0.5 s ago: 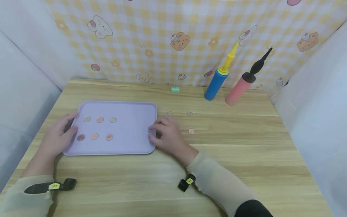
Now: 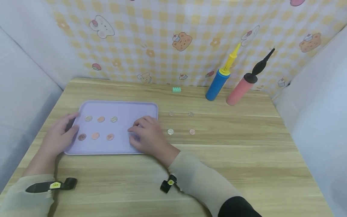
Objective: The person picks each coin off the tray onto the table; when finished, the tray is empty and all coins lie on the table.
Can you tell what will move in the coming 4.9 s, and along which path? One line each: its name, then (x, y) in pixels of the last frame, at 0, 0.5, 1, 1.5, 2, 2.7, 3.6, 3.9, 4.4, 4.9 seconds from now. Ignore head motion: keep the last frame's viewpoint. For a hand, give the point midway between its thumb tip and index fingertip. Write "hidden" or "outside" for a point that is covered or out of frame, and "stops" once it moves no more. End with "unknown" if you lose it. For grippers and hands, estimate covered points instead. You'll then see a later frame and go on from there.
copper coin: (110, 137) (109, 138) (111, 136) (109, 139) (107, 140) (109, 137) (117, 139) (124, 138) (145, 131) (168, 126)
right hand: (127, 134) (106, 138) (106, 137) (103, 140) (100, 144) (102, 138) (112, 142) (119, 140) (140, 134) (164, 127)

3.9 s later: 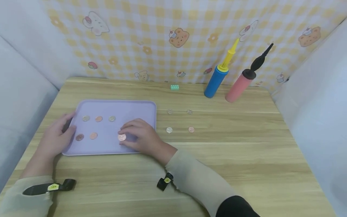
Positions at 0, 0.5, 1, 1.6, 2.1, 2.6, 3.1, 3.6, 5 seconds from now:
copper coin: (122, 137) (143, 130) (166, 125) (200, 112) (212, 112) (210, 112) hidden hidden (209, 112)
right hand: (117, 139) (138, 132) (162, 125) (196, 113) (209, 111) (208, 113) (209, 111) (208, 112) (157, 116)

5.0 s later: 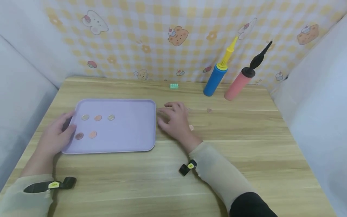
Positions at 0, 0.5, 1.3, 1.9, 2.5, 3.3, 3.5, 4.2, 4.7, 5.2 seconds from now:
silver coin: (111, 118) (111, 118) (111, 118) (115, 124) (116, 127) (112, 132) (114, 132) (112, 132) (113, 131) (118, 140)
right hand: (156, 115) (133, 116) (106, 123) (110, 127) (111, 128) (106, 136) (107, 136) (105, 134) (107, 132) (112, 144)

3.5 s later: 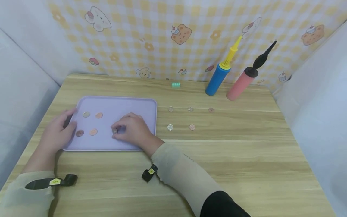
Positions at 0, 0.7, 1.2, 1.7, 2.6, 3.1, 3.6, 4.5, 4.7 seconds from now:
silver coin: (115, 130) (113, 130) (115, 129) (119, 138) (159, 127) (201, 127) (214, 127) stops
right hand: (109, 134) (107, 132) (108, 130) (113, 142) (154, 129) (196, 129) (210, 129) stops

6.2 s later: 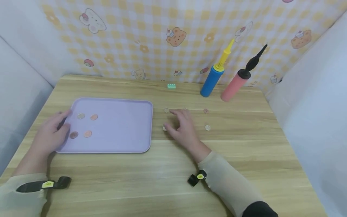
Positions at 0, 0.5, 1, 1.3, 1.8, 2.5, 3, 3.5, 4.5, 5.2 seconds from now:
copper coin: (88, 134) (88, 134) (88, 134) (88, 134) (86, 134) (88, 136) (85, 137) (86, 134) (88, 137) (106, 135)
right hand: (165, 118) (135, 123) (109, 132) (92, 138) (81, 136) (80, 137) (77, 140) (77, 135) (80, 139) (99, 138)

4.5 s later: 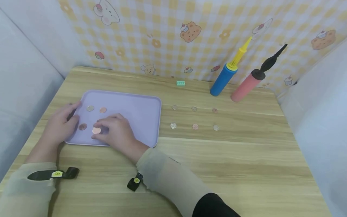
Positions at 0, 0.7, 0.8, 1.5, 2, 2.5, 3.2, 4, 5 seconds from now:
copper coin: (97, 130) (115, 129) (118, 129) (138, 119) (167, 115) (199, 110) (230, 110) (232, 112) hidden
right hand: (90, 132) (108, 132) (112, 131) (132, 121) (162, 116) (195, 110) (227, 109) (231, 110) (232, 108)

